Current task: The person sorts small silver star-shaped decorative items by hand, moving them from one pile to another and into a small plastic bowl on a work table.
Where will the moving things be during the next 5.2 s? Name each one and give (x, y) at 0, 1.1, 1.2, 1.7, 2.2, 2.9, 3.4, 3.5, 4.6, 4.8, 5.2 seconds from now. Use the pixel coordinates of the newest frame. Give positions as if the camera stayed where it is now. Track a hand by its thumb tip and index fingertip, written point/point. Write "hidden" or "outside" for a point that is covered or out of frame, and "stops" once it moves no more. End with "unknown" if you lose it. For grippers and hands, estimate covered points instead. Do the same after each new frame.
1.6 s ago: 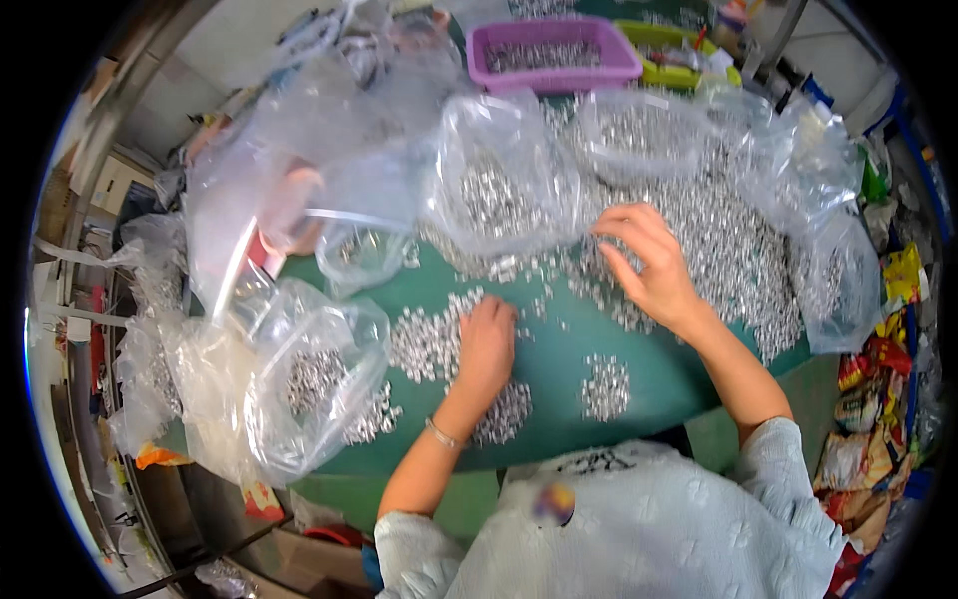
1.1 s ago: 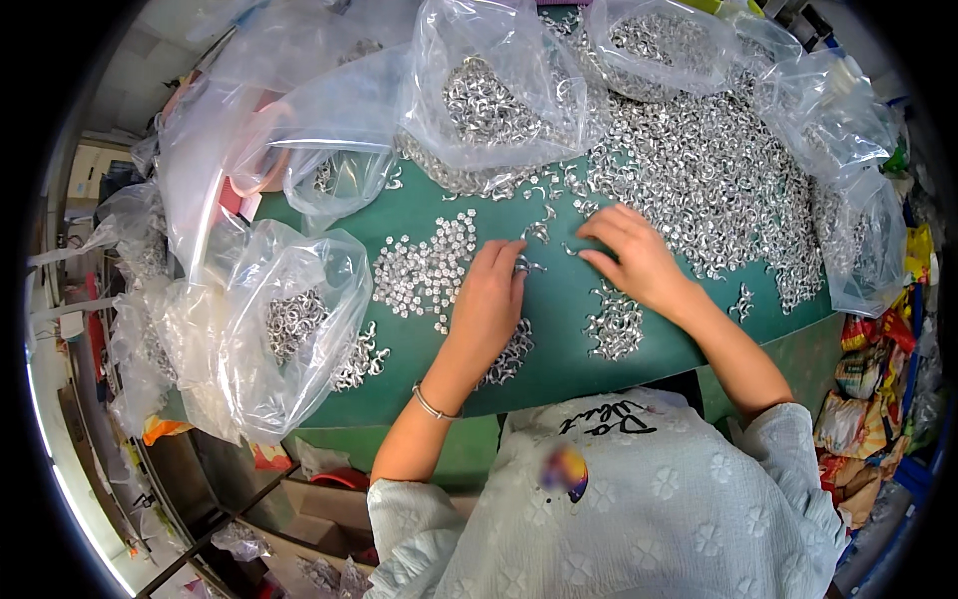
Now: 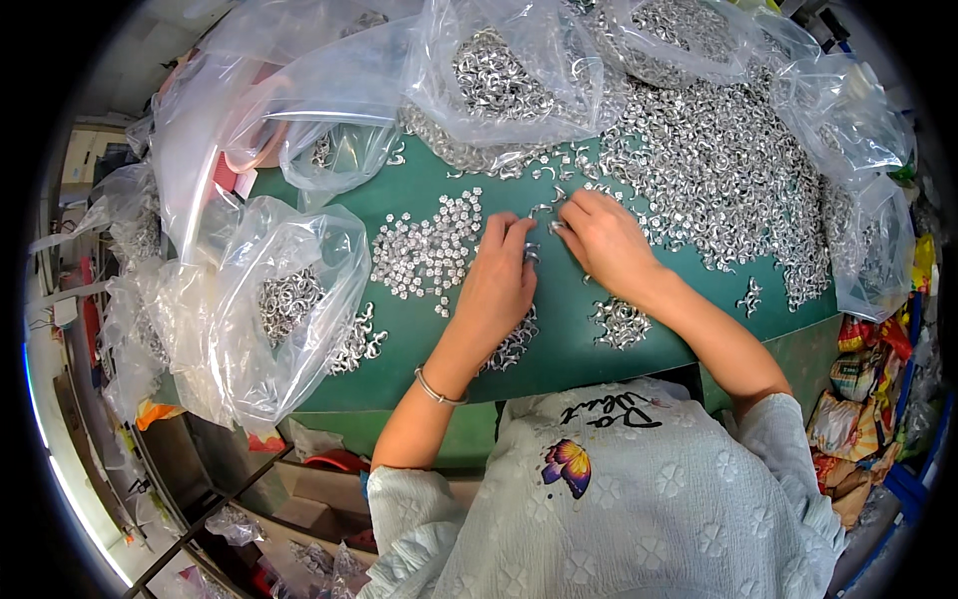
left hand: (527, 266)/(531, 223) (537, 257)/(536, 204) (543, 263)/(548, 213) (540, 272)/(543, 245) (541, 277)/(541, 253) (533, 290)/(539, 269) (506, 277)/(514, 249) (531, 282)/(537, 255) (608, 399)/(624, 397) (609, 374)/(629, 371) (602, 349)/(634, 352)
right hand: (562, 236)/(569, 225) (559, 219)/(549, 204) (560, 217)/(549, 201) (574, 232)/(568, 216) (569, 248)/(557, 231) (577, 245)/(569, 235) (556, 263)/(546, 249) (568, 251)/(558, 239) (631, 284)/(611, 267) (620, 304)/(597, 286) (726, 295)/(729, 273)

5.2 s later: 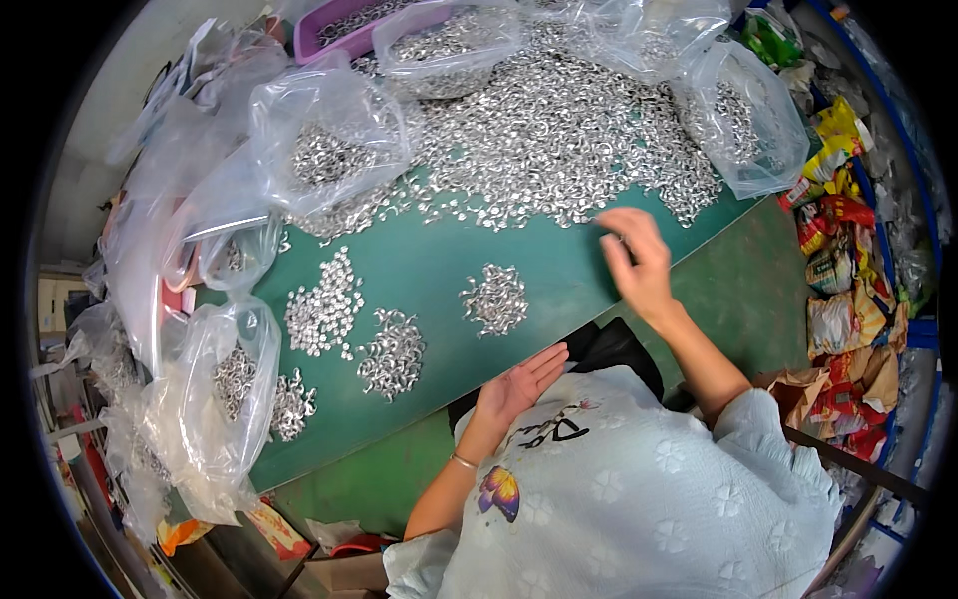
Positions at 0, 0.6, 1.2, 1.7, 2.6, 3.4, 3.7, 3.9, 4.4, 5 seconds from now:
small pile of curved silver pieces: (494, 299) (494, 299) (499, 322) (512, 358) hidden (549, 380) (513, 393) (508, 382) hidden hidden
small clear plastic bag of silver pieces: (446, 46) (446, 46) (446, 46) (446, 46) (446, 46) (446, 46) (446, 46) (446, 46) (446, 46) (442, 68)
left hand: (515, 347)/(554, 340) (514, 339)/(558, 337) (498, 333)/(563, 330) (499, 344)/(541, 335) (553, 379)/(565, 368) (549, 352)/(561, 353) (514, 361)/(522, 360) (504, 342)/(515, 339) (410, 28)/(411, 22) (392, 71)/(396, 70)
right hand: (602, 245)/(596, 223) (532, 303)/(536, 257) (514, 360)/(463, 323) (525, 390)/(493, 372) (547, 419)/(539, 412) (558, 343)/(555, 365) (559, 354)/(538, 364) (559, 355)/(540, 364) (625, 276)/(601, 269) (492, 47)/(479, 48)

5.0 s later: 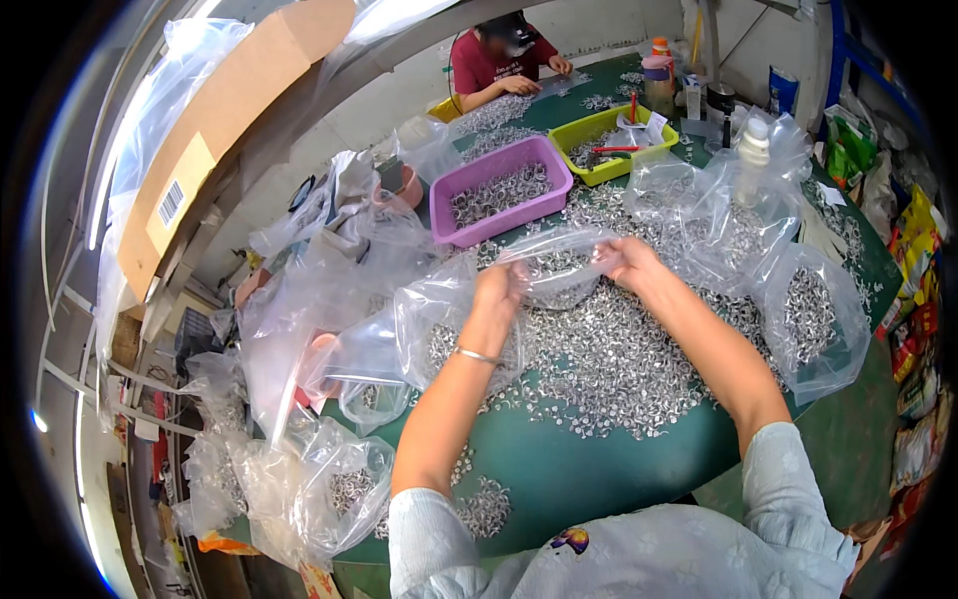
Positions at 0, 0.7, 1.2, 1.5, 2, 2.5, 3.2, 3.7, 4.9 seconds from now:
pile of curved silver pieces: (485, 508) (485, 508) (485, 508) (485, 508) (485, 508) (505, 495) (525, 502) (544, 528) (529, 517)
left hand: (518, 262)/(522, 261) (529, 247)/(523, 244) (531, 232)/(528, 219) (546, 270)/(554, 251) (444, 522)/(431, 507) (513, 504)/(483, 485) (525, 555)/(540, 544) (541, 516)/(581, 510) (517, 492)/(537, 486)
right hand: (604, 242)/(593, 241) (598, 226)/(603, 231) (590, 301)/(583, 297) (584, 300)/(582, 298) (524, 481)/(504, 466) (512, 486)/(490, 468) (521, 518)/(497, 492) (552, 551)/(527, 537) (587, 490)/(576, 482)

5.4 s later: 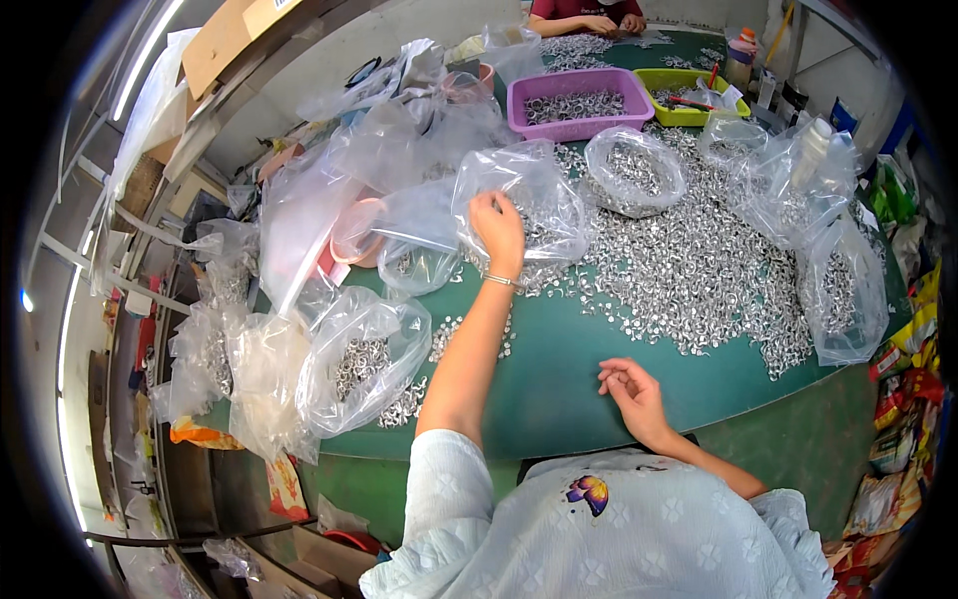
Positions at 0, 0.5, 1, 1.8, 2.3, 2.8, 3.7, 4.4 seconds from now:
left hand: (499, 192)/(497, 192) (498, 329)/(497, 313) (466, 351)/(441, 331) (573, 345)/(561, 309) (633, 341)/(640, 310) (589, 321)/(594, 305) (584, 328)/(592, 303) (563, 348)/(570, 328)
right hand: (607, 380)/(599, 367) (542, 342)/(530, 310) (460, 348)/(460, 319) (621, 358)/(622, 313) (649, 322)/(661, 283) (664, 333)/(664, 321) (672, 293)/(665, 275) (612, 346)/(612, 332)

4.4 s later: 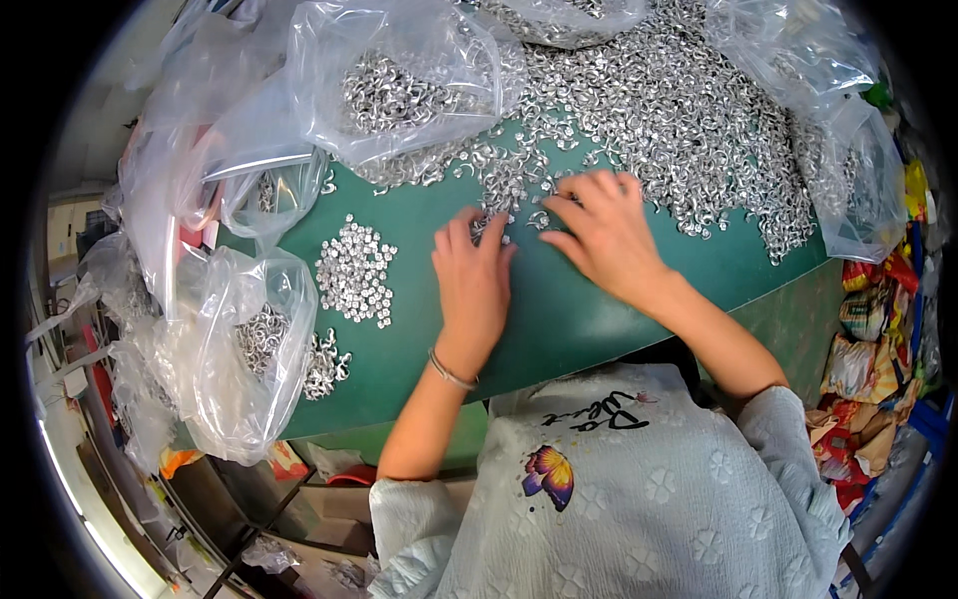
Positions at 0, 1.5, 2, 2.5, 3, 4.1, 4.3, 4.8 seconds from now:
left hand: (494, 243)/(498, 216) (533, 257)/(533, 243) (540, 297)/(544, 270) (623, 308)/(636, 285) (583, 268)/(586, 250) (510, 310)/(512, 292) (531, 300)/(533, 271) (547, 231)/(549, 212)
right hand: (563, 230)/(559, 212) (614, 227)/(611, 214) (575, 299)/(572, 283) (639, 237)/(639, 222) (630, 236)/(633, 231) (589, 271)/(588, 261) (591, 206)/(591, 200) (612, 241)/(613, 229)

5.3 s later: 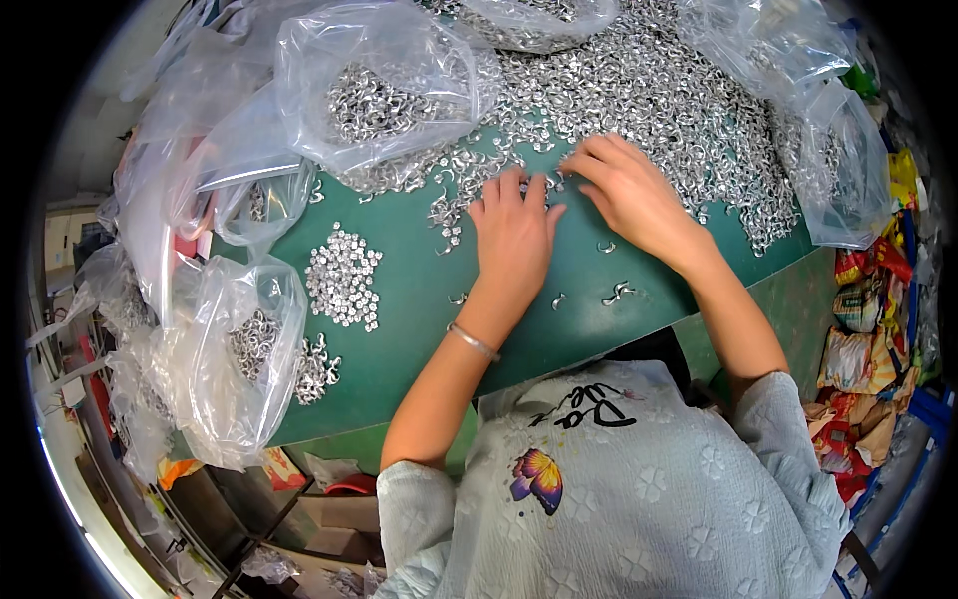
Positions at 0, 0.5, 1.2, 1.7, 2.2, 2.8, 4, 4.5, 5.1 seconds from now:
left hand: (542, 204)/(542, 184) (538, 213)/(535, 191) (503, 198)/(505, 179) (557, 286)/(560, 260) (576, 265)/(590, 232) (572, 307)/(578, 276) (482, 324)/(481, 304) (464, 323)/(458, 301) (440, 239)/(445, 208)
right hand: (588, 196)/(582, 184) (597, 246)/(589, 226) (545, 194)/(545, 181) (556, 190)/(561, 181) (623, 261)/(622, 243) (629, 267)/(628, 255) (538, 258)/(516, 233) (561, 253)/(557, 223) (508, 224)/(506, 217)

